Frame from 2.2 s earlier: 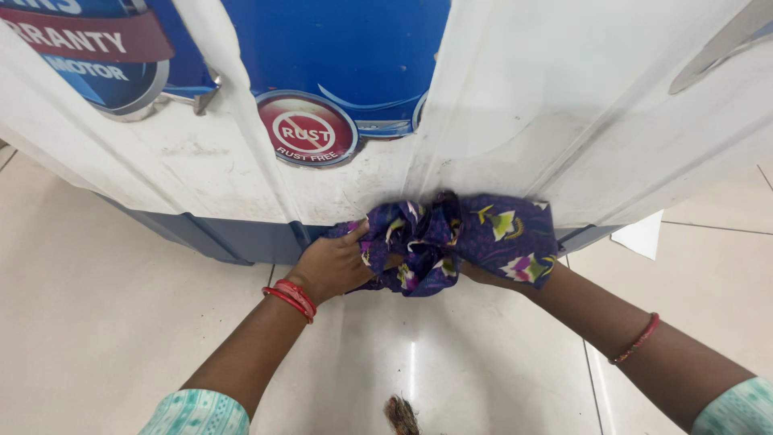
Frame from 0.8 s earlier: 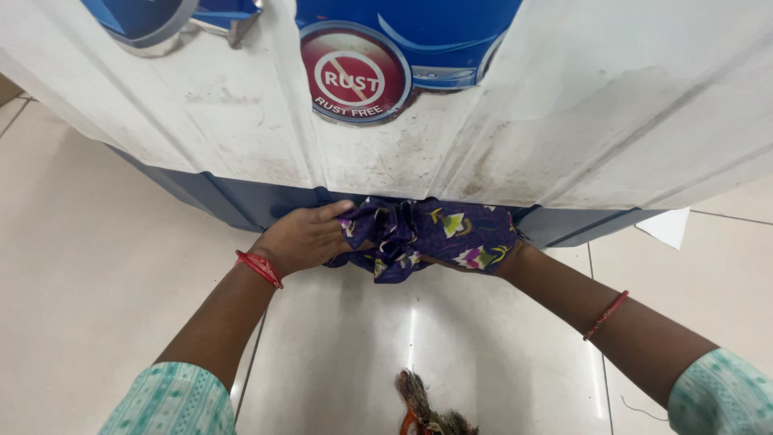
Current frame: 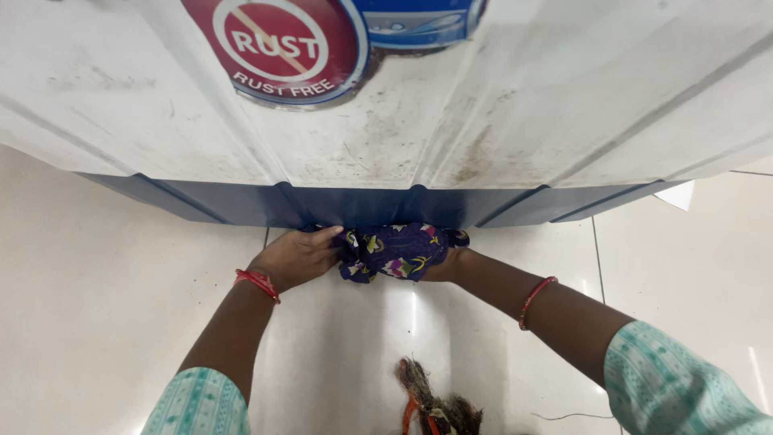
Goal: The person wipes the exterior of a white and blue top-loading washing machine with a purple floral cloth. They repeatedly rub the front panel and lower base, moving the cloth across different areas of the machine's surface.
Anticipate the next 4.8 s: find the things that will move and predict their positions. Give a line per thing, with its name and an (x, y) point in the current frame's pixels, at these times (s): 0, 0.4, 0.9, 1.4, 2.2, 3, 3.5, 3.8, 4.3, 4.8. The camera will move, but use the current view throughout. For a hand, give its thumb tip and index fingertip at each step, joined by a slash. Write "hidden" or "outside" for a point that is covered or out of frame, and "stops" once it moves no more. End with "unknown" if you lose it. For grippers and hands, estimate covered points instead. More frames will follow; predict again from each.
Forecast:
purple floral cloth: (393, 251) (459, 243) (476, 240) (375, 245) (465, 244) (429, 244) (393, 246) (490, 244) (558, 263) outside
left hand: (324, 254)/(329, 249) (401, 259)/(396, 260) (435, 239)/(438, 238) (341, 240)/(342, 232) (475, 235)/(459, 238) (434, 252)/(424, 246) (410, 244)/(395, 250) (493, 250)/(476, 235) (532, 264)/(541, 239) outside
right hand: (389, 265)/(382, 254) (464, 255)/(463, 245) (512, 257)/(496, 248) (402, 257)/(404, 251) (497, 255)/(494, 246) (456, 257)/(459, 255) (429, 261)/(431, 255) (519, 260)/(517, 252) (619, 257)/(609, 245) outside

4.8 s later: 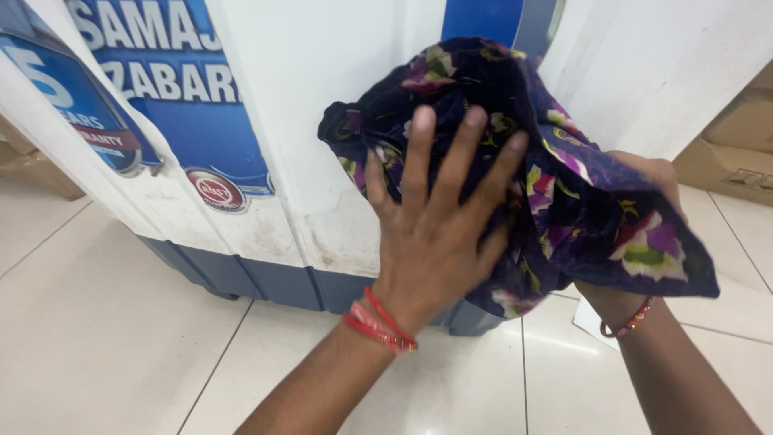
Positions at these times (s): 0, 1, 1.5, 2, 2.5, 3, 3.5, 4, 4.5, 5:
purple floral cloth: (519, 175) outside outside hidden hidden hidden outside outside outside (392, 23)
left hand: (506, 213)/(515, 147) outside outside outside outside unknown
right hand: (541, 203)/(596, 165) (408, 54)/outside unknown

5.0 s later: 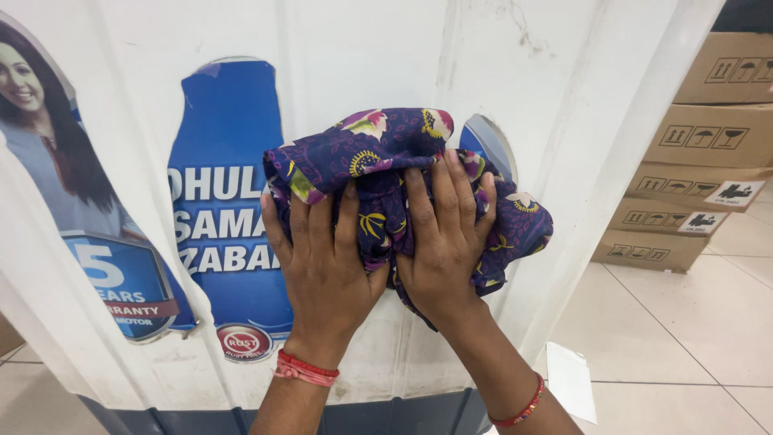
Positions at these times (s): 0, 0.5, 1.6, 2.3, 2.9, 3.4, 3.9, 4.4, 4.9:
purple floral cloth: (399, 199) (395, 207) (437, 234) (463, 335) (441, 310) (402, 271) (401, 317) (401, 345) (436, 288)
left hand: (382, 237)/(350, 181) (391, 236)/(383, 156) (422, 252)/(408, 194) (435, 366)/(447, 349) (405, 332)/(424, 313) (386, 289)/(373, 252) (386, 344)/(383, 320) (371, 366)/(374, 343) (417, 315)/(407, 285)
right hand: (401, 222)/(413, 162) (399, 220)/(410, 174) (437, 229)/(439, 195) (436, 355)/(443, 325) (420, 324)/(423, 289) (381, 292)/(396, 244) (368, 360)/(390, 314) (375, 380)/(385, 345) (421, 303)/(422, 269)

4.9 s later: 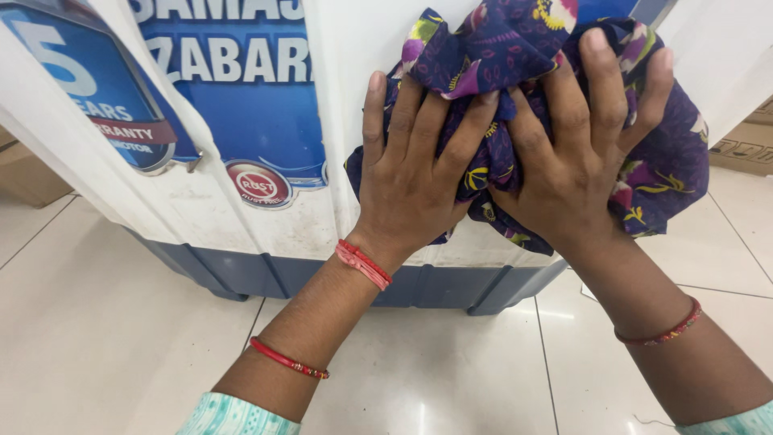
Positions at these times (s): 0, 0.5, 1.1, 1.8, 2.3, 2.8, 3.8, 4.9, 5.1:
purple floral cloth: (519, 121) (501, 236) (462, 250) (412, 250) (395, 307) (392, 306) (460, 322) (406, 322) (362, 319)
left hand: (481, 160)/(485, 105) (469, 258)/(474, 240) (397, 260)/(440, 268) (363, 265)/(386, 261) (339, 310)/(371, 307) (329, 318)/(368, 318) (402, 326)/(442, 334) (367, 342)/(383, 329) (330, 343)/(339, 330)
right hand: (492, 143)/(506, 92) (471, 248)/(478, 225) (459, 270)/(449, 265) (396, 266)/(392, 261) (405, 322)/(395, 319) (409, 319)/(397, 316) (478, 325)/(470, 325) (420, 331)/(407, 329) (375, 330)/(366, 325)

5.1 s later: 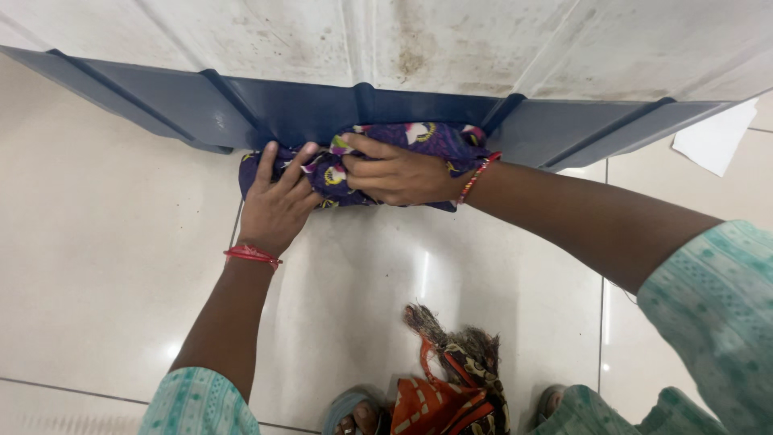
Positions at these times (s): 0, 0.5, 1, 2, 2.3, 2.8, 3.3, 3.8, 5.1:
purple floral cloth: (360, 166) (403, 176) (525, 177) (362, 175) (346, 174) (484, 179) (545, 177) (548, 140) (501, 167)
left hand: (318, 192)/(329, 178) (420, 193)/(386, 188) (529, 202)/(501, 184) (336, 181)/(325, 169) (324, 188)/(316, 174) (474, 198)/(465, 196) (509, 236)/(504, 190) (493, 186)/(514, 154) (438, 198)/(459, 175)
right hand: (377, 179)/(365, 172) (406, 204)/(366, 192) (557, 192)/(517, 182) (338, 202)/(314, 189) (315, 203)/(285, 187) (477, 207)/(445, 184) (558, 198)/(521, 181) (602, 120)/(550, 120) (518, 190)/(485, 177)

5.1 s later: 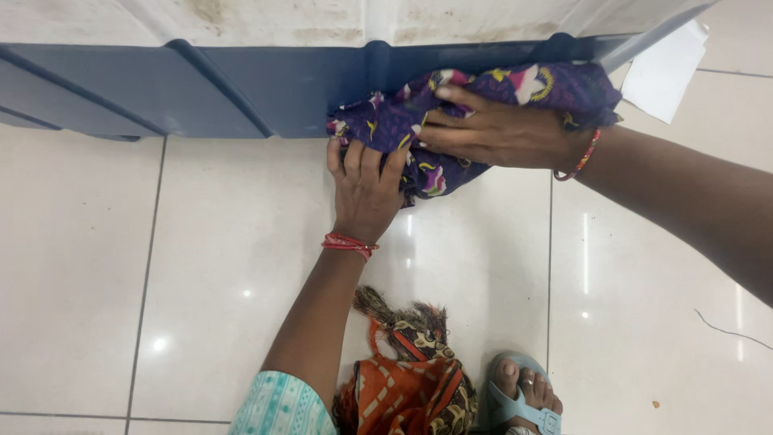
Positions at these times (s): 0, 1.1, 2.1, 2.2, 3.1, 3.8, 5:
purple floral cloth: (453, 123) (420, 151) (453, 16) outside hidden hidden hidden
left hand: (392, 164)/(409, 137) (359, 160)/(327, 132) (392, 50)/outside outside unknown
right hand: (473, 147)/(438, 137) (411, 177)/(379, 164) (417, 40)/(384, 9) outside unknown

